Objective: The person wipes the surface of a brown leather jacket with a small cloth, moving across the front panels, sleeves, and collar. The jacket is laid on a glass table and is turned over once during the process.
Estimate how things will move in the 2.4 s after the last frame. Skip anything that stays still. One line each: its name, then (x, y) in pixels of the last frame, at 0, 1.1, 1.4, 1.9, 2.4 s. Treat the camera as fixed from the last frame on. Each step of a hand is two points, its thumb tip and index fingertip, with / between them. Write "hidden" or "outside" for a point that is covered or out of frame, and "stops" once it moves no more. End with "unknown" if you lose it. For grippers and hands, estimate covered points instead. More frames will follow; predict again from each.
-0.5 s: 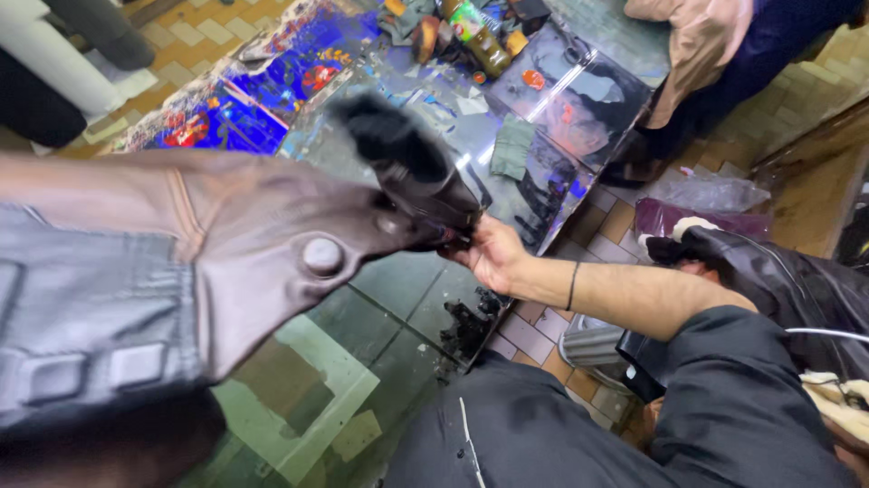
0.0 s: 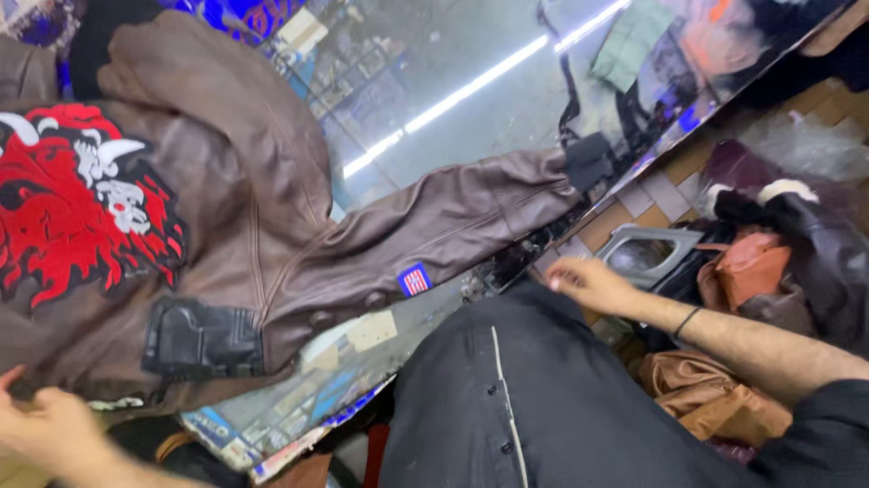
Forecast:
brown leather jacket with red embroidery: (204, 230) (212, 302) (213, 287) (224, 284) (218, 272)
left hand: (23, 416)/(11, 409) (526, 241)/(491, 211) (513, 212)/(486, 199) (513, 210)/(497, 183) (520, 214)/(512, 202)
right hand: (553, 276)/(550, 269) (548, 209)/(540, 197) (538, 200)/(522, 190) (528, 201)/(503, 169) (523, 204)/(509, 193)

